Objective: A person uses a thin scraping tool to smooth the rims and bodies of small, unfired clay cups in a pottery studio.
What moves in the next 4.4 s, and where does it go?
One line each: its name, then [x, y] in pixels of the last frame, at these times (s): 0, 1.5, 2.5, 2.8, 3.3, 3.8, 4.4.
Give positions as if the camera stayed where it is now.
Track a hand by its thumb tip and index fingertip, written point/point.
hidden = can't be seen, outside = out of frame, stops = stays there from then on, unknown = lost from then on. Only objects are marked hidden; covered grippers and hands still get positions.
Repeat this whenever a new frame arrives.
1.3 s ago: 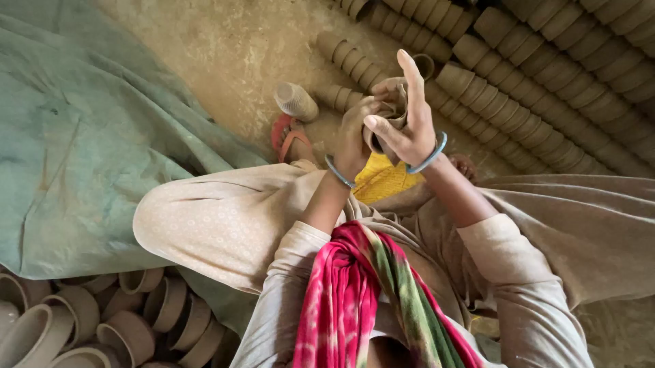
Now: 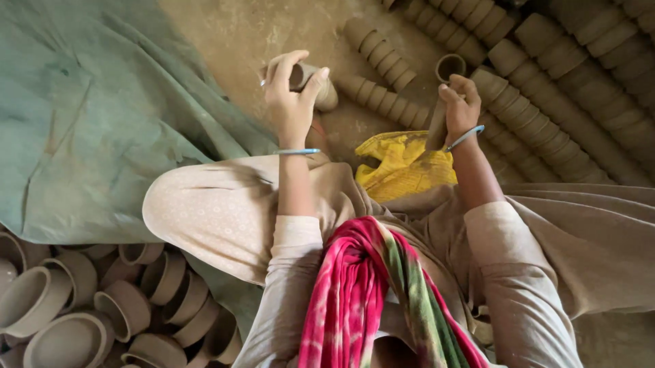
thin square scraping sheet: [437, 125] [436, 121] [427, 121] [431, 129] [437, 129] [409, 143] [430, 122]
small clay cup: [450, 70] [423, 52] [414, 127] [417, 130] [416, 136] [400, 134] [412, 117]
left hand: [322, 71]/[303, 56] [339, 70]/[332, 53] [420, 116]/[420, 110] [408, 103]/[410, 109] [416, 106]/[424, 114] [405, 116]/[406, 110] [402, 109]/[402, 97]
right hand: [444, 87]/[451, 76] [411, 87]/[410, 68] [402, 136]/[404, 95] [419, 100]/[422, 74] [425, 116]/[431, 84] [381, 167]/[378, 135] [403, 121]/[418, 76]

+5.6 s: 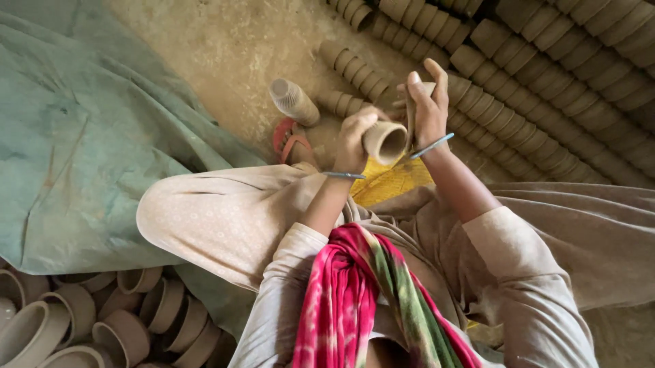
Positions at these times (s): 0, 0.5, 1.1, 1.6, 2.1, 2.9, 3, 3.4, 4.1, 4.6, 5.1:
thin square scraping sheet: [413, 110] [399, 123] [388, 125] [380, 126] [339, 129] [295, 102] [290, 96] [289, 55] [440, 189] [589, 320] [530, 314]
stack of nested clay cups: [296, 103] [296, 103] [296, 103] [296, 103] [296, 103] [266, 68] [269, 64] [287, 40] outside outside [602, 342]
small clay cup: [385, 142] [379, 137] [372, 130] [358, 137] [264, 87] hidden hidden hidden hidden hidden hidden
left hand: [374, 118]/[382, 131] [376, 120]/[382, 106] [380, 120]/[376, 110] [345, 116]/[347, 112] [278, 85]/[264, 72] [277, 99]/[268, 83] [277, 96]/[272, 80] [295, 87]/[290, 67] [601, 131]/outside [541, 251]/[600, 256] [507, 254]/[545, 259]
right hand: [413, 77]/[427, 59] [378, 116]/[403, 67] [351, 142]/[374, 85] [360, 94]/[358, 91] [318, 96]/[321, 98] [270, 80]/[282, 76] [267, 75]/[285, 68] [267, 33]/[280, 20] outside [635, 323]/outside [558, 322]/[568, 361]

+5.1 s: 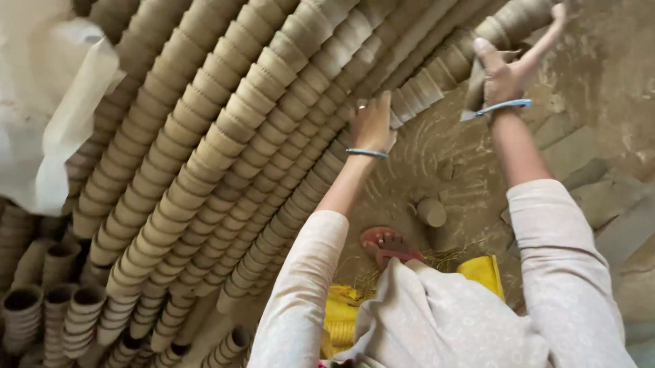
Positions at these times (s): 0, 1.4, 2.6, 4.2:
thin square scraping sheet: [476, 87] [456, 79] [451, 84] hidden
stack of nested clay cups: [461, 59] [421, 81] [403, 99] hidden
left hand: [394, 132]/[389, 92] [388, 124]/[383, 104] [370, 174]/[365, 145] [258, 287]/[250, 280]
right hand: [484, 49]/[561, 9] [460, 41]/[496, 24] [452, 57]/[458, 47] [266, 261]/[226, 233]

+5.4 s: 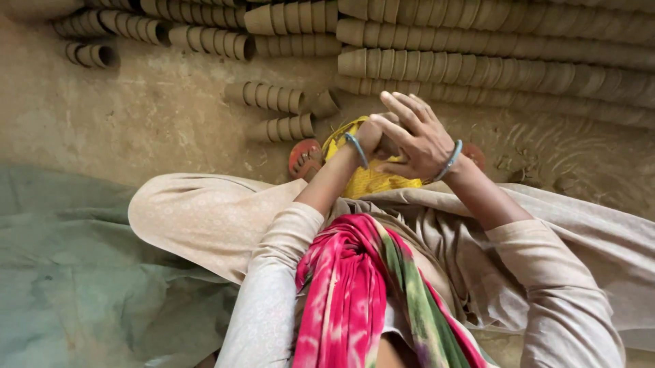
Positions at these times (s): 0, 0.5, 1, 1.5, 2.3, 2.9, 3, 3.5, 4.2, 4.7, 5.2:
thin square scraping sheet: hidden hidden [411, 143] [410, 136] [408, 125] [410, 124] [411, 124] [413, 123] [426, 131] [469, 118] [458, 119]
small clay cup: [389, 141] [405, 131] [400, 140] [389, 140] [394, 153] [378, 153] [384, 152] [396, 159] [405, 137] hidden hidden
left hand: [393, 114]/[408, 109] [402, 112]/[403, 116] [399, 116]/[396, 123] [388, 113]/[403, 123] [390, 127]/[400, 133] [384, 118]/[401, 118] [394, 131]/[402, 128] [399, 130]/[404, 128] [395, 115]/[408, 120] [394, 131]/[406, 123] [397, 122]/[405, 108]
right hand: [375, 165]/[375, 114] [397, 122]/[404, 86] [418, 97]/[400, 88] [393, 123]/[415, 76] [403, 95]/[423, 66] [363, 168]/[368, 110] [366, 161]/[376, 109] [393, 116]/[405, 88] [442, 95]/[449, 87] [498, 78]/[501, 68] [481, 75]/[483, 65]

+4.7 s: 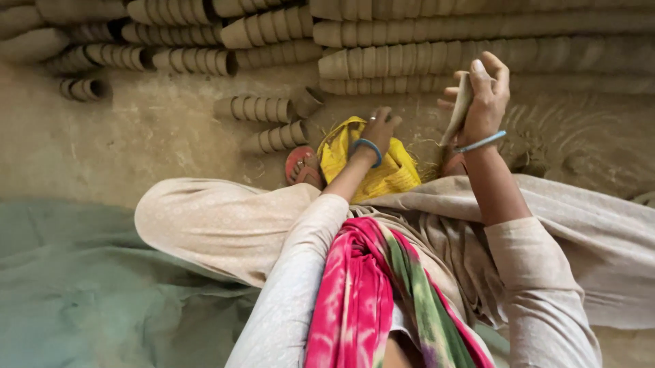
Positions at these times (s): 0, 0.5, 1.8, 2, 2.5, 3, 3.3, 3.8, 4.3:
thin square scraping sheet: [457, 107] [446, 110] [392, 147] [384, 153] [383, 153] [382, 154] [381, 154] hidden hidden
small clay cup: [306, 102] [306, 102] [362, 132] [375, 139] [367, 137] [371, 136] [373, 135] hidden hidden
left hand: [390, 129]/[400, 120] [391, 120]/[396, 105] [360, 120]/[368, 119] [370, 114]/[372, 119] [368, 118]/[372, 121] [362, 109]/[367, 118] [360, 113]/[360, 123] [370, 126]/[373, 122] [366, 115]/[373, 117]
right hand: [480, 64]/[483, 53] [462, 63]/[464, 53] [351, 159]/[349, 117] [380, 114]/[376, 95] [355, 138]/[360, 101] [342, 162]/[336, 131] [371, 106]/[371, 86] [349, 121]/[353, 83] [350, 122]/[359, 80]

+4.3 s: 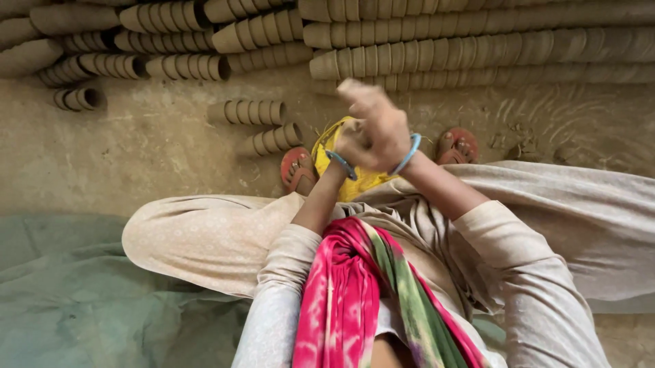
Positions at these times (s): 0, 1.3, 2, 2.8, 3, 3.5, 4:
thin square scraping sheet: hidden [390, 106] [341, 74] [303, 77] [309, 74] [305, 82] [321, 83]
small clay cup: hidden hidden hidden [385, 123] [378, 125] [361, 131] [344, 137]
small clay cup: hidden [369, 147] [353, 119] [398, 90] [401, 111] [393, 125] [362, 123]
left hand: [362, 117]/[369, 119] [365, 125]/[362, 85] [332, 97]/[336, 91] [295, 96]/[296, 90] [301, 96]/[302, 93] [298, 103]/[297, 99] [309, 100]/[312, 95]
right hand: [346, 127]/[353, 84] [390, 76]/[414, 39] [350, 128]/[360, 100] [389, 108]/[403, 80] [392, 124]/[405, 97] [384, 138]/[392, 112] [356, 135]/[350, 123]

